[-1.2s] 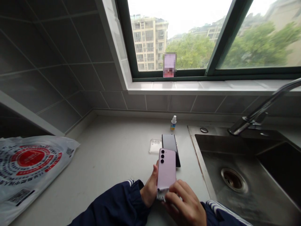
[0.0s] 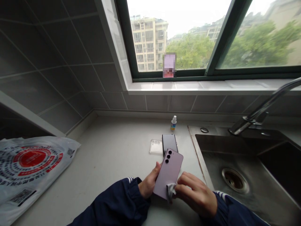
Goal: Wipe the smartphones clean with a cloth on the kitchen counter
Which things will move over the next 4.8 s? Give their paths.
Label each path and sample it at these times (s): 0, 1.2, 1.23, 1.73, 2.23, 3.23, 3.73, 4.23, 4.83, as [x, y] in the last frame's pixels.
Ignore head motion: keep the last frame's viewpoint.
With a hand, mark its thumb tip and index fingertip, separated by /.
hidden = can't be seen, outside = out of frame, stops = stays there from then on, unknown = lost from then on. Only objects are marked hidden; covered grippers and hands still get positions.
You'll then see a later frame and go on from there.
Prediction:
pink smartphone: [168, 174] [170, 178] [170, 177] [150, 153] [150, 147] [155, 150] [155, 151] [156, 151] [158, 151]
black smartphone: [170, 143] [170, 143] [170, 143] [170, 143] [170, 143] [170, 143] [170, 143] [170, 143] [173, 152]
light grey cleaning cloth: [171, 191] [185, 164] [185, 164] [181, 167] [179, 169] [179, 171] [185, 167] [185, 177] [183, 177]
left hand: [159, 160]/[179, 171] [162, 165]/[180, 189] [162, 165]/[180, 189] [143, 150]/[157, 148] [154, 151]/[147, 139] [155, 156]/[148, 140] [153, 154]/[150, 142] [155, 154]/[149, 141] [156, 154]/[150, 141]
right hand: [176, 191]/[176, 192] [186, 166]/[187, 162] [186, 166]/[187, 161] [184, 169]/[183, 165] [182, 171]/[181, 169] [182, 172]/[180, 170] [186, 165]/[186, 165] [182, 167]/[183, 163] [181, 167]/[180, 163]

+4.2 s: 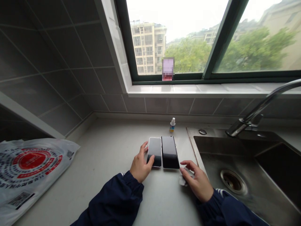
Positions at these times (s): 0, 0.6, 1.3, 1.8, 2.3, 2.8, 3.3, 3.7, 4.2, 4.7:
pink smartphone: [155, 152] [156, 153] [159, 155] [159, 154] [160, 154] stops
black smartphone: [170, 153] [170, 153] [172, 153] [173, 152] [165, 158] [159, 169] [162, 175] [163, 178] stops
light grey cleaning cloth: [184, 178] [182, 179] [181, 174] [181, 172] [178, 186] [176, 194] [182, 169] [180, 169] [182, 167] [184, 173]
left hand: [154, 155]/[148, 142] [155, 156]/[150, 143] [155, 158]/[152, 145] [154, 157]/[151, 145] [146, 153]/[156, 146] [147, 156]/[171, 168] [149, 158]/[174, 167] [152, 160]/[176, 171] [153, 162]/[175, 168] [154, 165]/[176, 172]
right hand: [181, 169]/[181, 164] [179, 169]/[179, 164] [179, 165]/[176, 166] [179, 164]/[176, 161] [176, 176]/[171, 174] [176, 189]/[171, 187] [185, 167]/[180, 157] [183, 167]/[177, 159] [186, 169]/[182, 154] [192, 164]/[188, 154]

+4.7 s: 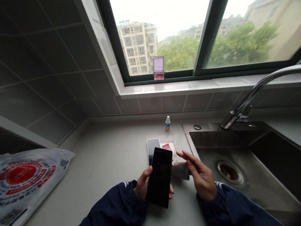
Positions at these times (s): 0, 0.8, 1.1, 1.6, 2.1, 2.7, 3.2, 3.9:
black smartphone: [160, 177] [164, 182] [165, 183] [165, 182] [168, 184] [165, 179] [165, 179] [162, 178]
light grey cleaning cloth: [181, 170] [182, 171] [183, 172] [183, 171] [185, 174] [183, 169] stops
left hand: [151, 165]/[173, 169] [158, 173]/[174, 183] [160, 174]/[174, 181] [159, 172]/[176, 183] [166, 182]/[176, 183] [164, 178]/[173, 178] [162, 175]/[173, 178] [159, 173]/[172, 177]
right hand: [188, 160]/[183, 151] [183, 160]/[177, 150] [185, 159]/[178, 150] [184, 158]/[179, 151] [185, 158]/[178, 151] [189, 156]/[181, 148] [190, 153]/[184, 147] [188, 156]/[186, 146]

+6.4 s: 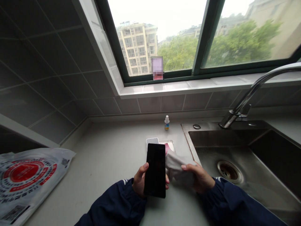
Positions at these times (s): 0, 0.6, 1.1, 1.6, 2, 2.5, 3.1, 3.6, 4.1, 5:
black smartphone: [156, 170] [158, 174] [162, 189] [162, 191] [163, 186] [162, 183] [162, 186] [162, 188] [162, 188] [160, 189]
light grey cleaning cloth: [178, 169] [188, 161] [172, 166] [168, 176] [163, 183] [156, 189] [169, 168] [163, 181] hidden hidden
left hand: [147, 162]/[166, 166] [148, 159]/[168, 163] [155, 162]/[181, 182] [152, 159]/[174, 166] [149, 158]/[173, 172] [148, 158]/[178, 178] unknown
right hand: [181, 166]/[174, 164] [193, 152]/[181, 148] [175, 178]/[168, 158] [166, 196]/[159, 168] [155, 221]/[149, 184] [156, 222]/[142, 209] [170, 181]/[164, 160] [161, 214]/[151, 184] unknown

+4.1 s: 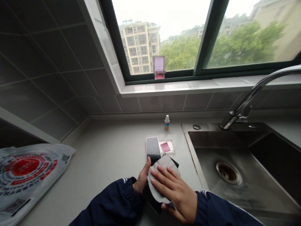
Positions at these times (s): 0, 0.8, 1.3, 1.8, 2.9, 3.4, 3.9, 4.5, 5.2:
black smartphone: [160, 186] [158, 187] [158, 188] [160, 178] [158, 191] [159, 191] [157, 181] [154, 172] [155, 171]
light grey cleaning cloth: hidden hidden [165, 172] [157, 184] [167, 172] [168, 166] [168, 161] [162, 174] [159, 188]
left hand: [151, 157]/[170, 167] [151, 157]/[172, 163] [151, 157]/[171, 163] [148, 156]/[172, 169] [151, 159]/[174, 166] [151, 161]/[171, 161] unknown

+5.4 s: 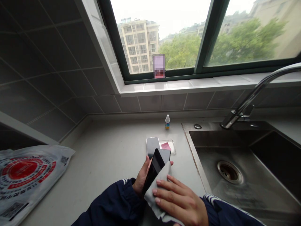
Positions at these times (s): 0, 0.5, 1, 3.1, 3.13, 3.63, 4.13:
black smartphone: [157, 173] [155, 180] [156, 181] [155, 177] [156, 177] [154, 179] [156, 173]
light grey cleaning cloth: [160, 191] [166, 177] [170, 163] [164, 181] [164, 180] [166, 170] [160, 187]
right hand: outside/[156, 202] [177, 203]/[163, 174] [178, 180]/[171, 158] [174, 218]/[159, 188] [175, 215]/[160, 186] [176, 193]/[164, 170] [169, 225]/[156, 193]

